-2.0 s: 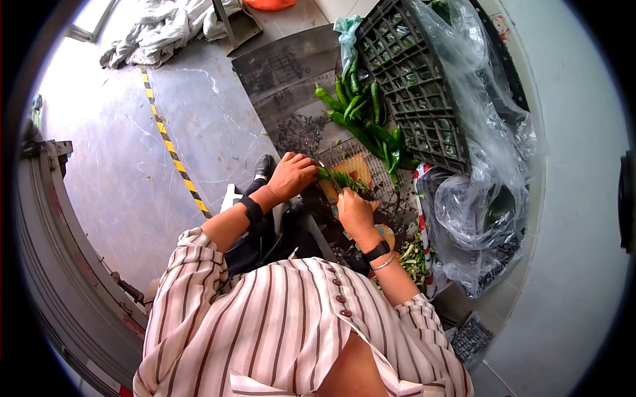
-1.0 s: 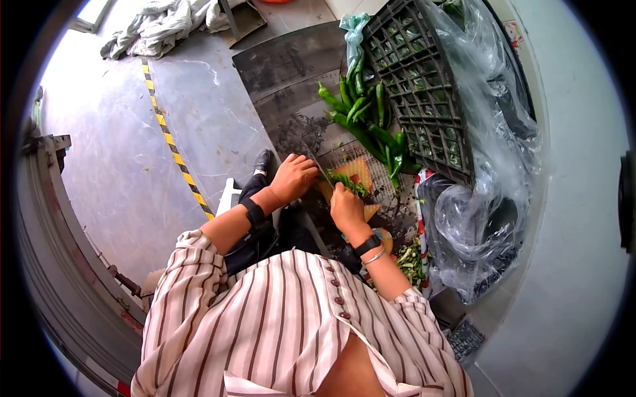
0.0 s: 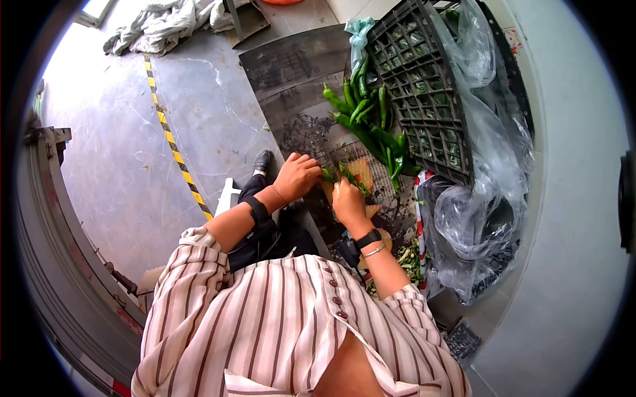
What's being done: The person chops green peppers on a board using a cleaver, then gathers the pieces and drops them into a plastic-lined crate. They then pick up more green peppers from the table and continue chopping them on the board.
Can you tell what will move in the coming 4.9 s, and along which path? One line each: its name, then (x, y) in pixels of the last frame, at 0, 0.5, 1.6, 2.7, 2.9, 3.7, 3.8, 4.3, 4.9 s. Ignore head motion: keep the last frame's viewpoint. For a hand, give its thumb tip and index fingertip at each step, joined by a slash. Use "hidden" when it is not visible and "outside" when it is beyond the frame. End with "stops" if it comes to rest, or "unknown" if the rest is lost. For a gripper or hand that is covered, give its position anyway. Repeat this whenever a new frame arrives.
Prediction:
steel cleaver: (329, 165) (331, 176) (324, 149) (326, 159) (324, 171) (322, 168) (318, 168) (314, 160) (315, 166)
right hand: (334, 184)/(339, 185) (340, 196)/(345, 197) (331, 171)/(335, 174) (335, 181)/(340, 183) (334, 192)/(339, 194) (329, 184)/(335, 185) (330, 189)/(335, 190) (323, 180)/(329, 182) (328, 189)/(334, 190)

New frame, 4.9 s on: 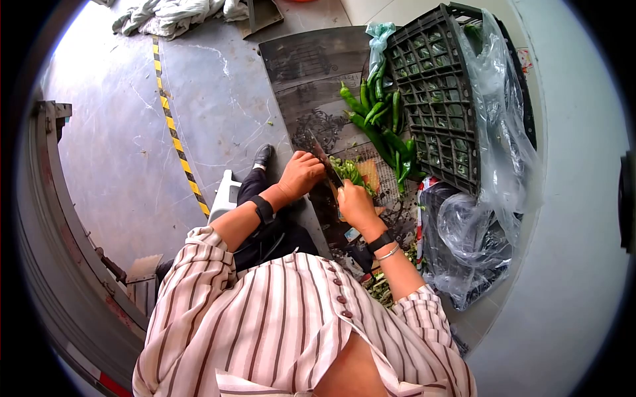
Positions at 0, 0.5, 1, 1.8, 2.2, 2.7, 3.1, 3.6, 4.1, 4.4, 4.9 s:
steel cleaver: (326, 163) (328, 156) (322, 148) (378, 218) (358, 203) (392, 233) (473, 294) (470, 311) (413, 255) (414, 253) (407, 250)
bunch of green pepper slices: (349, 174) (352, 173) (350, 175) (343, 176) (347, 181) (384, 211) (473, 275) (488, 267) hidden hidden hidden
left hand: (322, 174)/(321, 171) (320, 173)/(321, 170) (321, 173)/(322, 172) (323, 179)/(347, 152) (352, 191)/(371, 170) (389, 224)/(409, 207) (481, 282)/(502, 278) (458, 231)/(468, 234) (353, 156)/(371, 146) (363, 152)/(381, 145) (387, 121)/(373, 102)
right hand: (338, 187)/(343, 189) (336, 181)/(341, 184) (329, 175)/(334, 177) (366, 235)/(363, 244) (348, 221)/(345, 226) (379, 252)/(374, 262) (455, 305)/(447, 309) (452, 315)/(442, 319) (403, 278)/(398, 287) (401, 274)/(394, 279) (395, 271)/(388, 278)

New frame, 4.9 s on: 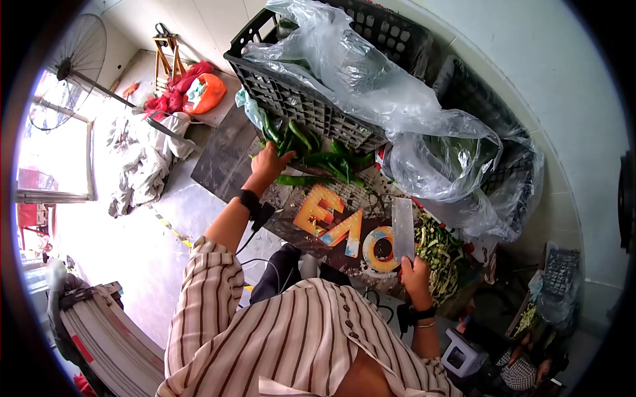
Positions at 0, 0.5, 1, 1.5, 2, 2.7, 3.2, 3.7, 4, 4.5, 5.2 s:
steel cleaver: (402, 228) (398, 232) (283, 222) (371, 220) (412, 242) (368, 228) (350, 220) (339, 209) (347, 203) (342, 224) (349, 219)
slender green pepper: (270, 145) (285, 161) (267, 196) (300, 202) (340, 222) (336, 223) (329, 224) (327, 222) (315, 222) stops
curved green pepper: (264, 143) (276, 157) (256, 188) (287, 193) (336, 215) (335, 214) (329, 216) (327, 217) (309, 207) (308, 204) (307, 199)
left hand: (291, 152)/(274, 148) (270, 175)/(264, 174) (252, 208)/(248, 211) (278, 208)/(276, 206) (317, 218)/(320, 208) (320, 215)/(325, 202) (314, 220)/(313, 213) (315, 222)/(313, 216) (298, 216)/(297, 208) (308, 227)/(306, 218) (303, 226)/(303, 221)
right hand: (404, 255)/(404, 265) (400, 258)/(400, 265) (306, 240)/(312, 239) (371, 241)/(367, 244) (404, 262)/(400, 267) (375, 253)/(380, 256) (362, 236)/(366, 238) (349, 222)/(353, 224) (353, 221)/(359, 225) (358, 244)/(364, 246) (360, 243)/(365, 247)

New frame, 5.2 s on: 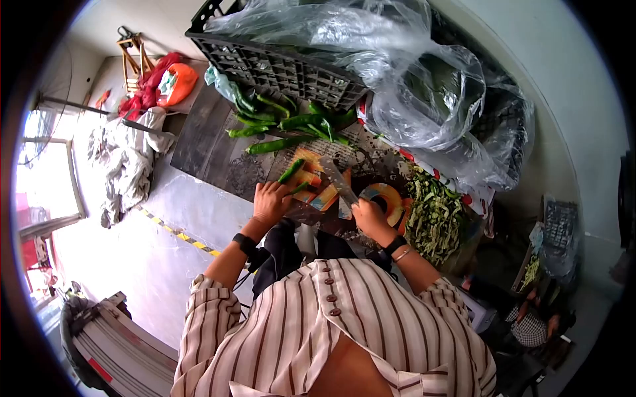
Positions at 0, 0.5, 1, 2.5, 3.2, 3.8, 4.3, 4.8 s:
steel cleaver: (338, 180) (402, 203) (420, 226) (322, 186) (308, 187) (291, 171) (345, 159) (368, 182)
slender green pepper: (298, 189) (301, 189) (305, 189) (302, 192) (299, 194) (302, 195) (314, 178) (320, 186)
left hand: (290, 194)/(290, 189) (325, 175)/(329, 155) (420, 189)/(430, 178) (299, 198)/(301, 189) (295, 199)/(297, 193) (297, 198)/(298, 193) (299, 194)/(304, 184) (309, 187)/(320, 175)
right hand: (353, 204)/(359, 208) (399, 227)/(398, 234) (413, 246)/(410, 253) (345, 205)/(352, 206) (327, 202)/(334, 200) (306, 188)/(314, 189) (353, 184)/(360, 193) (373, 204)/(373, 210)

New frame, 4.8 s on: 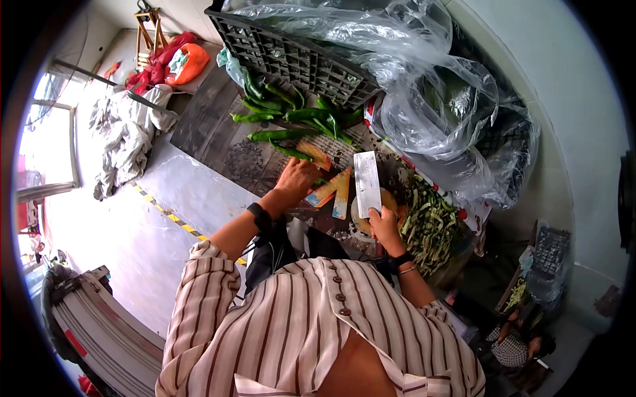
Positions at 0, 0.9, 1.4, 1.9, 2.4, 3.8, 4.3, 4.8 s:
steel cleaver: (367, 184) (359, 185) (358, 185) (358, 185) (359, 184) (359, 185) (358, 183) (303, 178)
slender green pepper: (318, 182) (309, 180) (295, 167) (297, 168) (292, 168) (292, 175) (296, 181) (295, 181)
left hand: (307, 181)/(320, 171) (307, 185)/(311, 175) (299, 194)/(307, 182) (305, 186)/(296, 175) (295, 184)/(294, 174) (289, 182)/(287, 172) (289, 186)/(290, 175) (282, 190)/(287, 180)
right hand: (369, 206)/(369, 213) (363, 208)/(367, 215) (363, 208)/(368, 217) (363, 207)/(367, 214) (363, 207)/(365, 213) (364, 206)/(366, 215) (363, 206)/(365, 213) (324, 188)/(331, 188)

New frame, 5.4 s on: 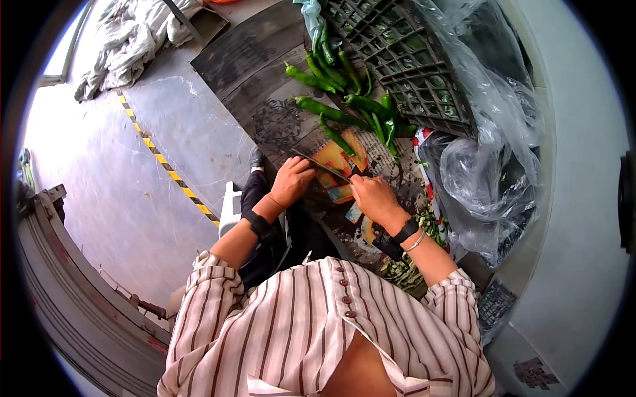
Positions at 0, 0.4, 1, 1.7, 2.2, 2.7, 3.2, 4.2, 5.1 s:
steel cleaver: (323, 167) (327, 151) (303, 155) (305, 152) (314, 150) (296, 148) (293, 150) (296, 151) (298, 154)
left hand: (310, 175)/(317, 169) (311, 176)/(319, 170) (310, 178)/(314, 174) (310, 177)/(316, 171) (305, 178)/(315, 168) (303, 181)/(314, 171) (301, 181)/(312, 172) stops
right hand: (353, 184)/(357, 184) (347, 168)/(352, 166) (333, 174)/(338, 173) (330, 171)/(334, 171) (334, 168)/(338, 167) (323, 171)/(329, 172) (319, 172)/(326, 173) stops

